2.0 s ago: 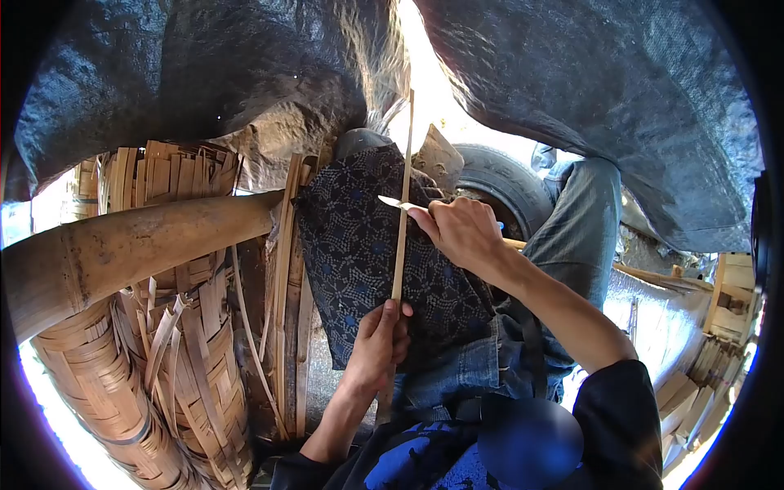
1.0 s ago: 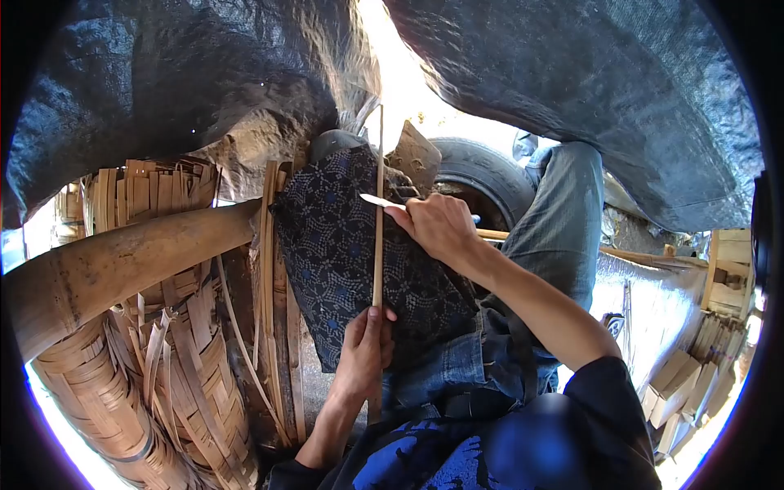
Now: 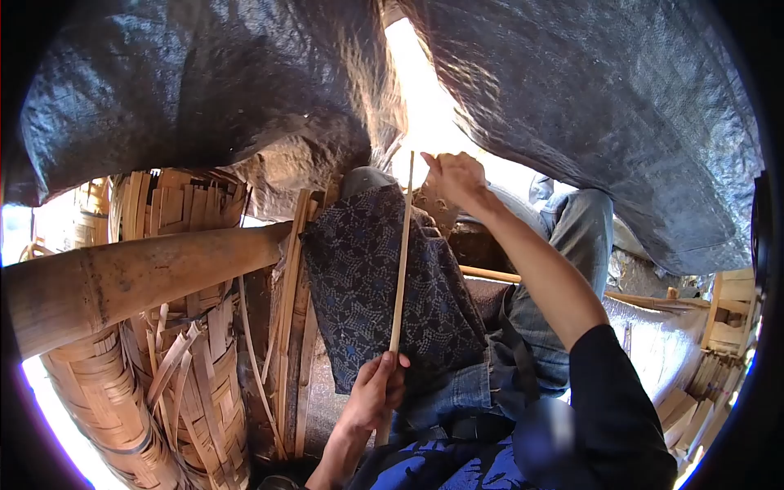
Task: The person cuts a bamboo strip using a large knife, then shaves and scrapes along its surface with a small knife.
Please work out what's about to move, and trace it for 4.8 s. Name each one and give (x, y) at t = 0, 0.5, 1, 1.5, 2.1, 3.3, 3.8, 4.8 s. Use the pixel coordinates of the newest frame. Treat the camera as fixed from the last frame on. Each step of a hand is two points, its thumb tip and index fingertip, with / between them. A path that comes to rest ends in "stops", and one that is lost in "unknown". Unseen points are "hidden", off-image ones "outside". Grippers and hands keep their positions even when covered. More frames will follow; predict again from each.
long thin bamboo strip: (399, 300) (403, 281) (387, 308) (385, 305) (390, 289) (400, 310) (401, 311) (386, 282)
small knife with blue handle: (439, 169) (419, 210) (415, 288) (409, 256) (437, 145) (426, 290) (423, 269) (400, 216)
left hand: (388, 351)/(403, 365) (391, 344)/(409, 359) (374, 339)/(386, 355) (378, 342)/(383, 363) (381, 355)/(391, 372) (387, 321)/(405, 333) (396, 324)/(409, 337) (370, 321)/(400, 334)
right hand: (424, 159)/(443, 181) (392, 210)/(396, 229) (402, 292)/(433, 297) (401, 254)/(432, 265) (416, 132)/(426, 164) (418, 296)/(444, 301) (414, 268)/(445, 274) (379, 214)/(387, 244)

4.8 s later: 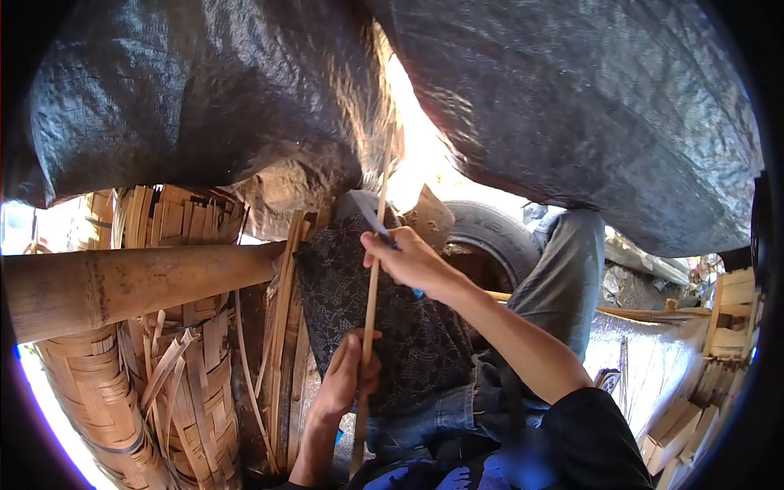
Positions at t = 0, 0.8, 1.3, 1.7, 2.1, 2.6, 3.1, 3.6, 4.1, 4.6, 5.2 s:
long thin bamboo strip: (371, 300) (390, 348) (400, 344) (405, 331) (405, 330) (392, 332) (374, 320) (375, 313) (375, 311) (375, 319) (378, 306)
small knife with blue handle: (385, 236) (425, 231) (450, 209) (449, 204) (458, 195) (441, 198) (430, 266) (401, 298) (404, 291) (408, 295) (430, 185)
left hand: (355, 336)/(384, 350) (380, 404)/(391, 420) (384, 409)/(394, 426) (382, 408)/(393, 425) (384, 407)/(392, 425) (376, 398)/(395, 413) (365, 357)/(377, 379) (369, 322)/(372, 346) (374, 323)/(378, 346) (366, 324)/(369, 348) (366, 330)/(368, 355)
right hand: (364, 235)/(373, 263) (415, 232)/(440, 247) (445, 194)/(442, 230) (437, 190)/(423, 222) (425, 197)/(430, 209) (408, 199)/(417, 206) (407, 265)/(428, 287) (386, 300)/(422, 307) (391, 288)/(426, 291) (394, 296)/(427, 302) (416, 178)/(436, 200)

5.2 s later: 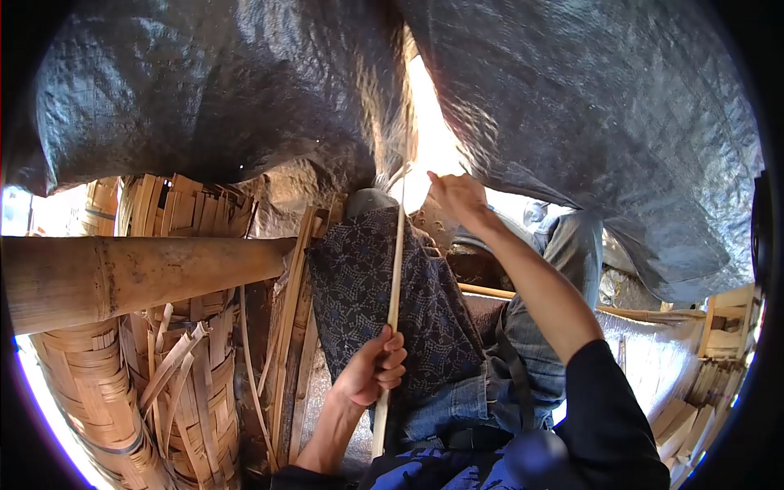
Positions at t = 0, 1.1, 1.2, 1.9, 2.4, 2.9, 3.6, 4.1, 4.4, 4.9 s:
long thin bamboo strip: (394, 300) (401, 285) (402, 290) (396, 289) (396, 281) (411, 292) (395, 288) (384, 299) stops
small knife with blue handle: (441, 186) (426, 267) (426, 274) (432, 269) (421, 290) (434, 244) (417, 299) (408, 293) (415, 243) (417, 286)
left hand: (382, 325)/(385, 349) (392, 323)/(397, 343) (395, 323)/(400, 344) (385, 320)/(404, 331) (393, 307)/(403, 313) (411, 315)/(411, 321) (390, 319)/(398, 328) (381, 315)/(381, 322) (377, 317)/(375, 325) (385, 317)/(390, 327)
right hand: (428, 179)/(446, 201) (422, 262)/(444, 277) (412, 276)/(440, 280) (426, 274)/(449, 286) (408, 295)/(437, 300) (420, 244)/(453, 256) (412, 300)/(433, 307) (396, 295)/(425, 300) (406, 244)/(430, 257) (403, 293)/(428, 294)

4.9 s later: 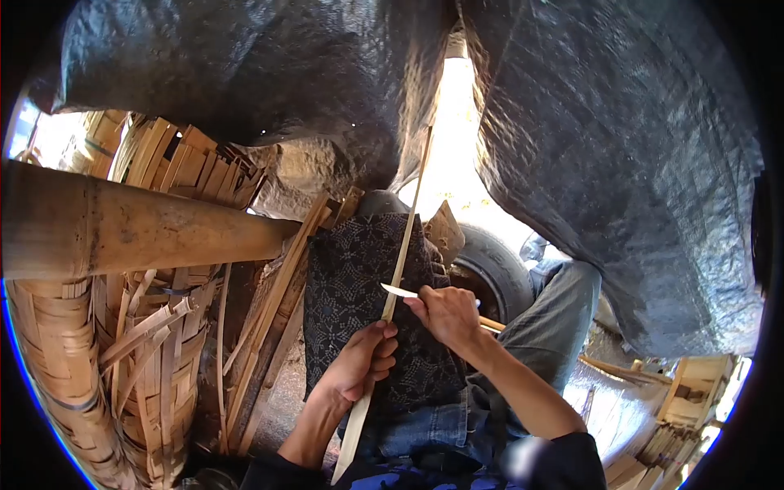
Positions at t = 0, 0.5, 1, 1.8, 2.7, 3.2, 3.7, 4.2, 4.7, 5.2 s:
long thin bamboo strip: (391, 301) (395, 303) (388, 295) (395, 291) (392, 305) (391, 283) (402, 294) (404, 301) stops
small knife with blue handle: (419, 296) (441, 223) (434, 279) (418, 299) (424, 271) (451, 185) (428, 296) (424, 305) (424, 310) (434, 245)
left hand: (385, 323)/(389, 335) (388, 329)/(390, 343) (376, 318)/(376, 329) (387, 310)/(394, 324) (385, 315)/(386, 328) (377, 315)/(378, 328) (393, 316)/(405, 328) (400, 318)/(415, 323) stops
right hand: (404, 301)/(427, 307) (432, 211)/(448, 232) (433, 277)/(447, 293) (406, 302)/(429, 306) (413, 274)/(435, 287) (441, 170)/(451, 189) (437, 299)/(443, 295) (428, 306)/(446, 316) (416, 313)/(437, 320) (427, 246)/(445, 257)

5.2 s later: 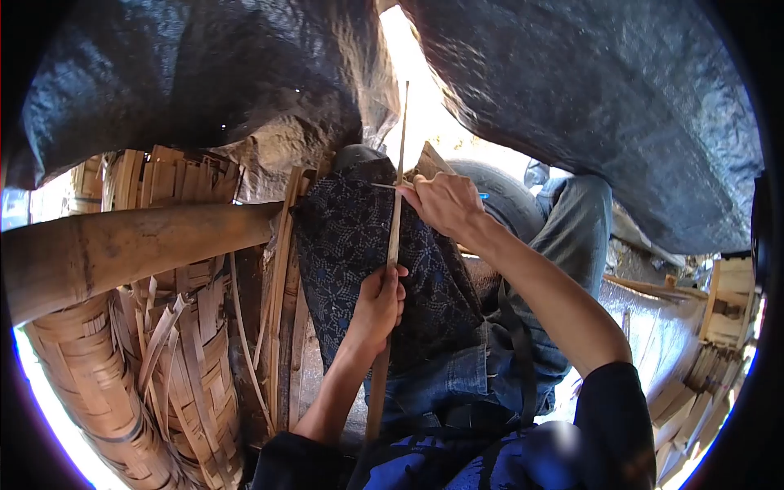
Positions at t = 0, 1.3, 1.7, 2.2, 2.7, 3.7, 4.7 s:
long thin bamboo strip: (392, 255) (406, 247) (395, 263) (403, 262) (399, 254) (388, 232) (387, 228)
small knife with blue handle: (413, 189) (430, 257) (422, 252) (426, 226) (450, 116) (413, 258) (409, 224)
left hand: (394, 268)/(406, 275) (402, 274)/(418, 272) (391, 277)/(407, 276) (401, 277)/(411, 277) (388, 272)/(405, 278) (383, 271)/(403, 286) (388, 236)/(405, 248)
right hand: (405, 191)/(429, 199) (421, 258)/(447, 268) (410, 255)/(437, 261) (417, 227)/(440, 238) (432, 100)/(450, 126) (399, 263)/(427, 260) (395, 226)/(424, 231)

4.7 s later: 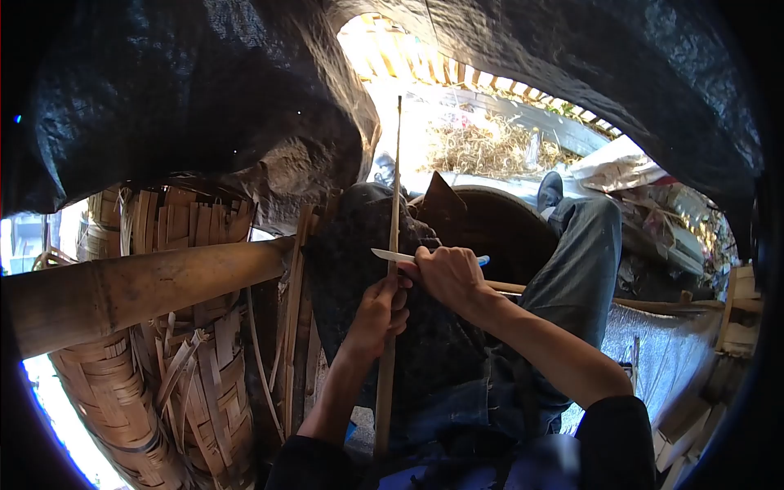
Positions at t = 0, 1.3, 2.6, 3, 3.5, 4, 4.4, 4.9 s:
long thin bamboo strip: (392, 267) (386, 259) (388, 268) (383, 271) (375, 269) (380, 294) (374, 304) (372, 283)
small knife with blue handle: (415, 260) (405, 248) (417, 260) (409, 234) (416, 159) (405, 250) (399, 226) (419, 147)
left hand: (393, 275)/(410, 287) (386, 273)/(399, 286) (382, 276)/(398, 290) (382, 279)/(391, 295) (369, 283)/(377, 302) (370, 324)/(371, 338) (367, 329)/(367, 341) (362, 326)/(365, 340)
right hand: (401, 263)/(431, 266) (393, 249)/(423, 257) (408, 259)/(433, 272) (400, 229)/(425, 243) (395, 151)/(415, 166) (403, 246)/(425, 262) (388, 226)/(422, 241) (402, 135)/(419, 157)

